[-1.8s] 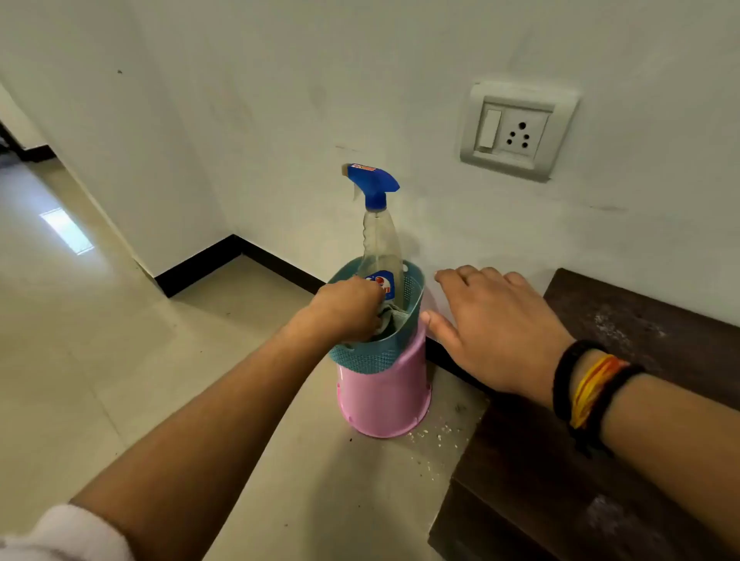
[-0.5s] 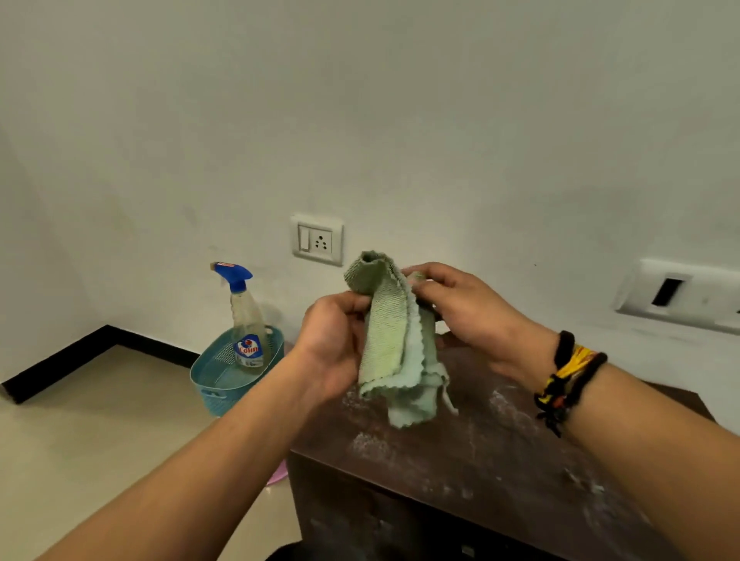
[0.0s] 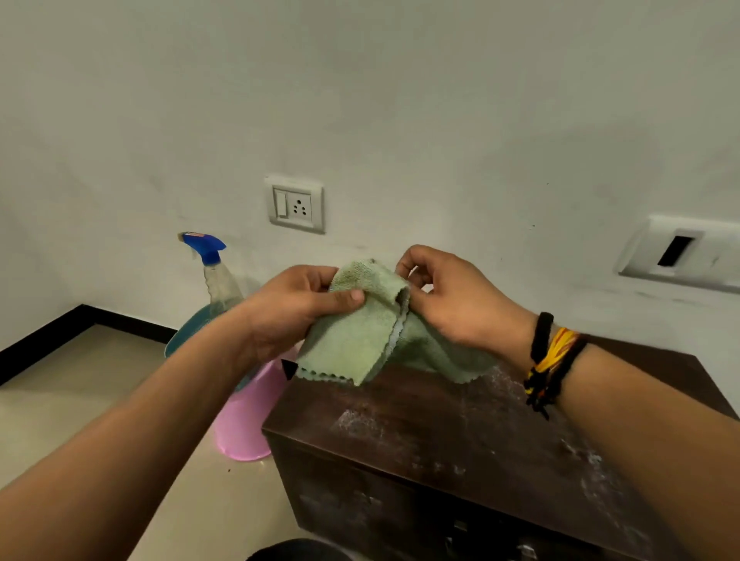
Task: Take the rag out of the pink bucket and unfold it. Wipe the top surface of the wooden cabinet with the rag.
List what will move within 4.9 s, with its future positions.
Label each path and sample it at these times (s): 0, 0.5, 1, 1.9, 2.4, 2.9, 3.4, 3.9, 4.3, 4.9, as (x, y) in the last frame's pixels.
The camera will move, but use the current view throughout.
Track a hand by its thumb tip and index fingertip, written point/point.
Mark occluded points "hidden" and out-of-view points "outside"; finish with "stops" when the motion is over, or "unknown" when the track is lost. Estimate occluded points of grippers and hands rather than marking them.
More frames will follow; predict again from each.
light green rag: (376, 324) (385, 286) (373, 383) (354, 384) (366, 324) (387, 365) (357, 383) (400, 421) (404, 392) (458, 405)
left hand: (362, 298)/(367, 296) (321, 267)/(360, 253) (416, 392)/(419, 345) (400, 374)/(396, 339) (395, 313)/(389, 293) (427, 355)/(429, 328) (395, 371)/(388, 339) (449, 408)/(446, 368) (445, 378)/(441, 347) (505, 390)/(497, 358)
right hand: (392, 286)/(393, 279) (437, 270)/(410, 262) (446, 356)/(440, 332) (425, 385)/(428, 343) (423, 380)/(431, 337) (430, 378)/(438, 335) (449, 393)/(452, 351) (452, 389)/(453, 350) (477, 400)/(474, 360) (519, 410)/(514, 364)

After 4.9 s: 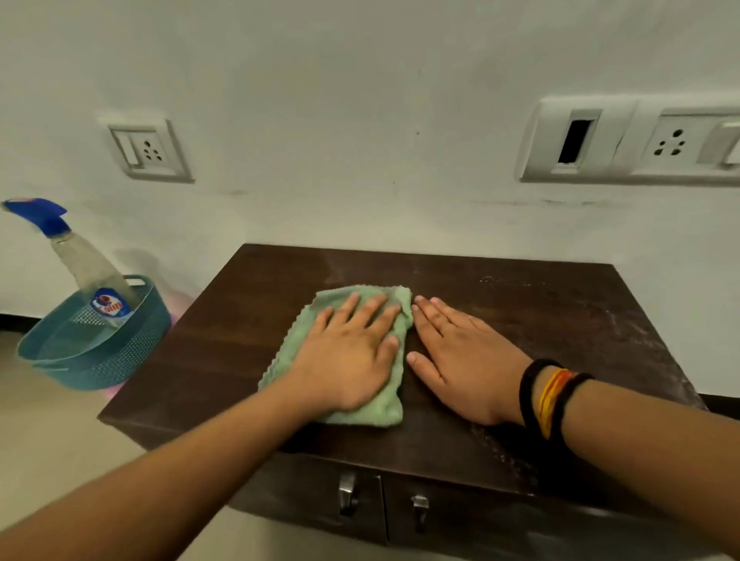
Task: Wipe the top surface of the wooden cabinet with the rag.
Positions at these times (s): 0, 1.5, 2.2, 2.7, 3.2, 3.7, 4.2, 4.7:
light green rag: (345, 354) (344, 327) (384, 345) (405, 332) (407, 438) (478, 372) (563, 471) (582, 399)
left hand: (393, 329)/(391, 295) (389, 309)/(385, 276) (430, 325)/(427, 287) (454, 320)/(457, 288) (473, 433)/(469, 368) (550, 363)/(540, 321) (657, 463)/(629, 388) (669, 389)/(651, 337)
right hand: (406, 349)/(408, 299) (433, 341)/(438, 290) (476, 343)/(477, 293) (497, 345)/(498, 297) (535, 363)/(527, 317) (604, 384)/(589, 330) (663, 406)/(643, 349) (707, 427)/(696, 364)

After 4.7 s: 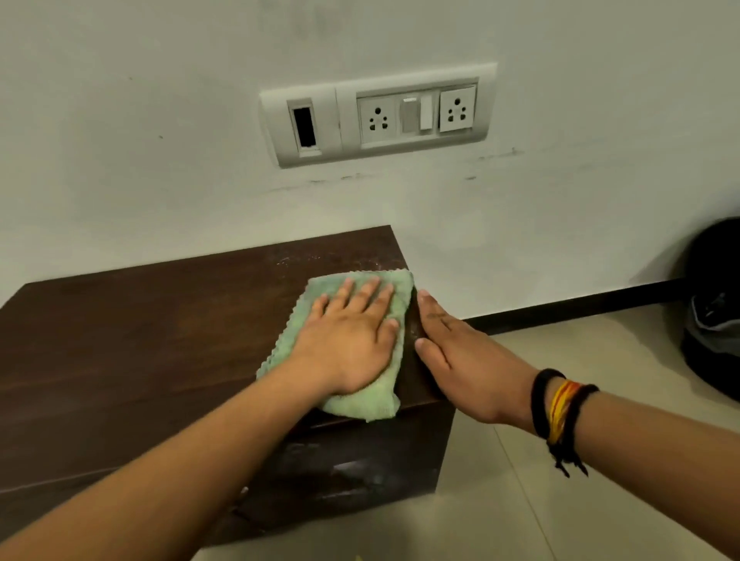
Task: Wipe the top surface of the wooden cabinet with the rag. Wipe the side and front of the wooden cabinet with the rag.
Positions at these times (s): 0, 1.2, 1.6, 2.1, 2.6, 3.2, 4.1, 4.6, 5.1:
light green rag: (345, 342) (330, 289) (313, 302) (364, 384) (102, 454) outside outside outside outside
left hand: (395, 314)/(391, 277) (371, 264)/(356, 243) (354, 275)/(339, 253) (434, 408)/(420, 341) (153, 462)/(172, 396) outside outside outside outside
right hand: (419, 335)/(419, 289) (455, 283)/(410, 289) (441, 293)/(415, 287) (413, 343)/(411, 301) (167, 455)/(207, 357) (30, 495)/(77, 393) outside outside outside

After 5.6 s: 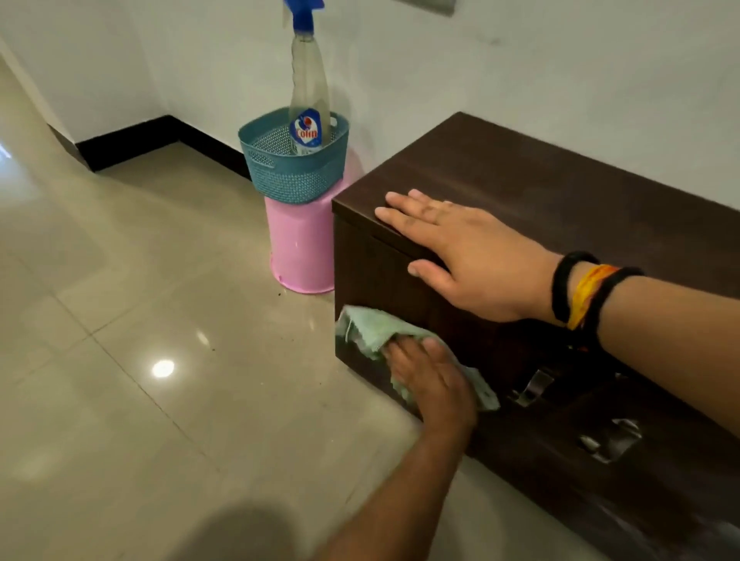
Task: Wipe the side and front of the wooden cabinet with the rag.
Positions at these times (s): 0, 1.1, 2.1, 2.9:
light green rag: (407, 353) (415, 358) (417, 398) (421, 385)
left hand: (421, 336)/(396, 332) (419, 338)/(386, 326) (390, 359)/(375, 364) (424, 361)/(395, 357)
right hand: (413, 259)/(381, 200) (414, 257)/(383, 198) (432, 266)/(401, 208) (534, 310)/(499, 252)

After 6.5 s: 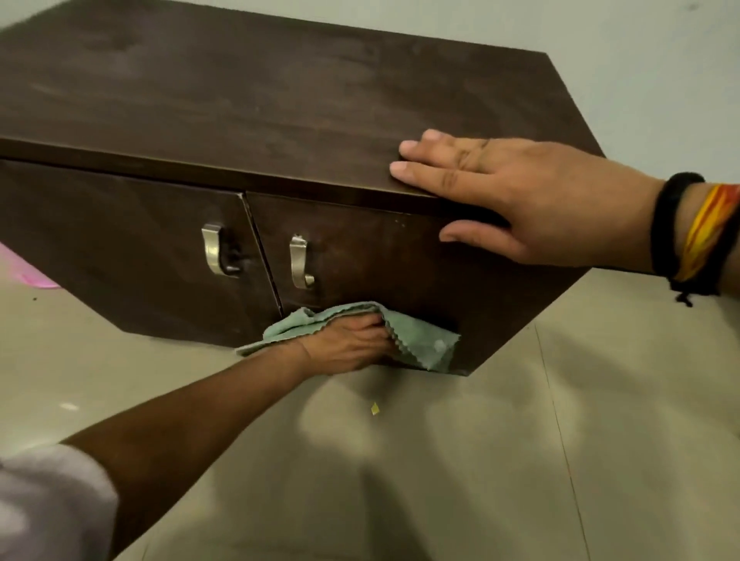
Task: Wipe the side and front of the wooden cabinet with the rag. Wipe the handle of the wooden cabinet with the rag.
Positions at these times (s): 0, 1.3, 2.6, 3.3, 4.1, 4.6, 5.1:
light green rag: (364, 332) (381, 296) (177, 283) (222, 306) (246, 309) (247, 319) (241, 314)
left hand: (384, 344)/(390, 331) (414, 284)/(364, 245) (120, 221)/(129, 230) (203, 245)/(206, 252) (215, 261)/(220, 269) (208, 243)/(216, 259) (221, 278)/(219, 291)
right hand: (448, 223)/(399, 156) (448, 208)/(396, 160) (275, 152)/(288, 166) (219, 218)/(240, 230) (241, 224)/(245, 230) (230, 225)/(240, 226) (244, 230)/(222, 236)

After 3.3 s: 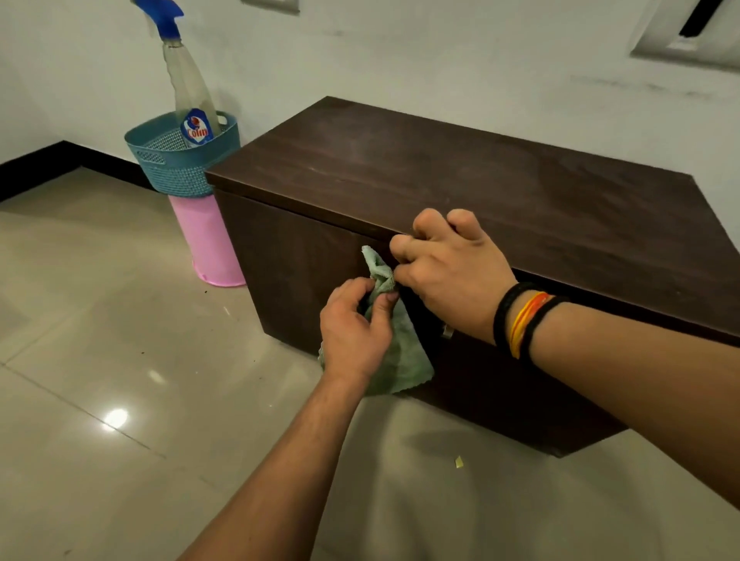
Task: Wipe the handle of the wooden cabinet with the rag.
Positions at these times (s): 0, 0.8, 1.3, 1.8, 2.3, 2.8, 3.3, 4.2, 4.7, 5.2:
light green rag: (387, 335) (400, 341) (401, 349) (394, 344) (423, 373) (449, 353) (452, 353) (454, 368) (450, 364) (449, 362)
left hand: (388, 288)/(383, 292) (388, 300)/(387, 307) (388, 286)/(389, 298) (383, 313)/(384, 323) (402, 335)/(409, 347) (447, 322)/(443, 314) (446, 328)/(443, 329) (443, 335)/(448, 331) (440, 339)/(442, 332) (438, 341)/(442, 334)
right hand: (419, 275)/(421, 283) (421, 278)/(422, 283) (414, 279)/(420, 280) (424, 284)/(407, 285) (504, 301)/(488, 300) (484, 301)/(478, 302) (477, 294)/(474, 299) stops

